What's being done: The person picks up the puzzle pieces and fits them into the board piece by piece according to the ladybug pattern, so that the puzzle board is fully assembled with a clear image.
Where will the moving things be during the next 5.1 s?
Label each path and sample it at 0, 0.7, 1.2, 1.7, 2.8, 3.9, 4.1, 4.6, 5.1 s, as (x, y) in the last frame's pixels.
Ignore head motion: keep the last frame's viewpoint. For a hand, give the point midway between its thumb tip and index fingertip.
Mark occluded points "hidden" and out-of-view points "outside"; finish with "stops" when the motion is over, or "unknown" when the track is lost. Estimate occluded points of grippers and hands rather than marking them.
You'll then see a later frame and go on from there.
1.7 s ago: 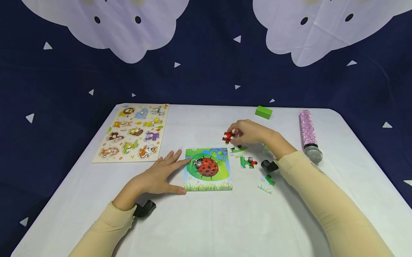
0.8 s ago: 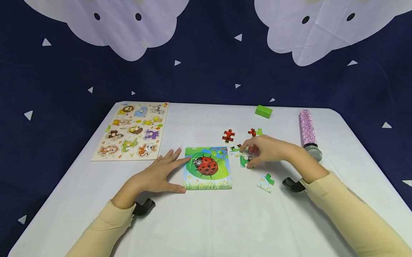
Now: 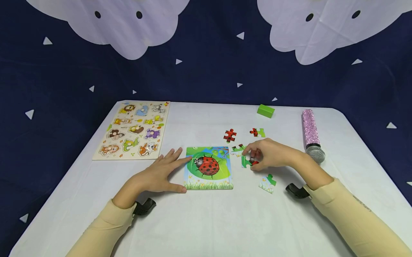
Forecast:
green puzzle piece with ladybug head: (248, 162) (221, 164) (202, 169) (197, 167) (197, 166) stops
right hand: (249, 164) (222, 166) (203, 167) (197, 169) (196, 169) (200, 166) (206, 160) (222, 147) (232, 140)

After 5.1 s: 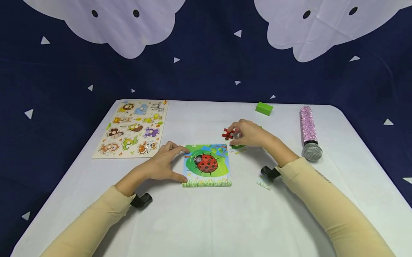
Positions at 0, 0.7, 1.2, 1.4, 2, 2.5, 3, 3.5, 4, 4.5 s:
red spotted puzzle piece: (228, 133) (228, 134) (228, 135) (229, 135) (228, 138) (225, 146) (219, 158) (211, 164) stops
right hand: (230, 138) (230, 135) (231, 137) (231, 137) (232, 138) (229, 147) (224, 159) (214, 166) (211, 166) (210, 166)

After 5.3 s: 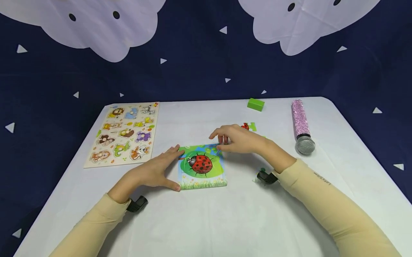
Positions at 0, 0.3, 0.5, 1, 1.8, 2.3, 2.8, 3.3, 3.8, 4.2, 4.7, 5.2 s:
red and light green puzzle piece: (248, 126) (248, 126) (248, 126) (248, 126) (248, 127) (249, 126) (248, 127) (243, 132) (235, 141) (226, 151) (217, 163) (215, 164)
right hand: (215, 144) (229, 130) (238, 126) (249, 125) (252, 127) (252, 128) (252, 129) (248, 133) (240, 142) (231, 153) (222, 163) (216, 166)

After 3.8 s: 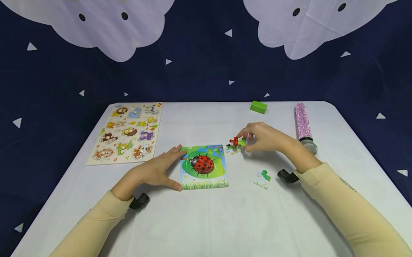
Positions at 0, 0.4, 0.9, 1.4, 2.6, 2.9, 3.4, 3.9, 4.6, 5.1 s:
red and light green puzzle piece: (238, 142) (228, 152) (220, 163) (217, 165) stops
right hand: (242, 143) (233, 154) (224, 164) (218, 167) (218, 167) (218, 166) (228, 151) (235, 150) (239, 148) (256, 143)

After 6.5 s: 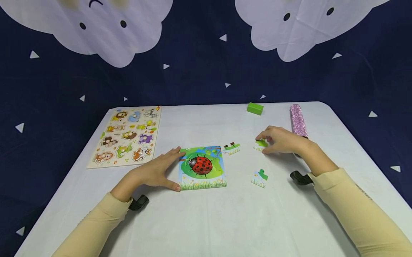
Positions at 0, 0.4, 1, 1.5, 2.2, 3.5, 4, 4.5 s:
green and pale blue corner puzzle piece: (259, 178) (259, 178) (259, 178) (259, 178) (258, 178) (256, 177) (239, 174) (218, 172)
right hand: (260, 147) (258, 161) (259, 178) (263, 179) (263, 178) (256, 180) (240, 176) (219, 174)

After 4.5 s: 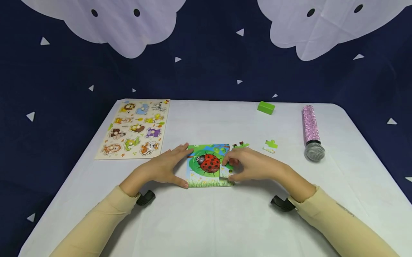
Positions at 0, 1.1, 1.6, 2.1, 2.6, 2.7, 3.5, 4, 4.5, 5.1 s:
green and pale blue corner puzzle piece: (226, 171) (199, 175) stops
right hand: (227, 174) (199, 178) (197, 179) (198, 180) (198, 180) (198, 180) (197, 180) (197, 177) (197, 178) (198, 181)

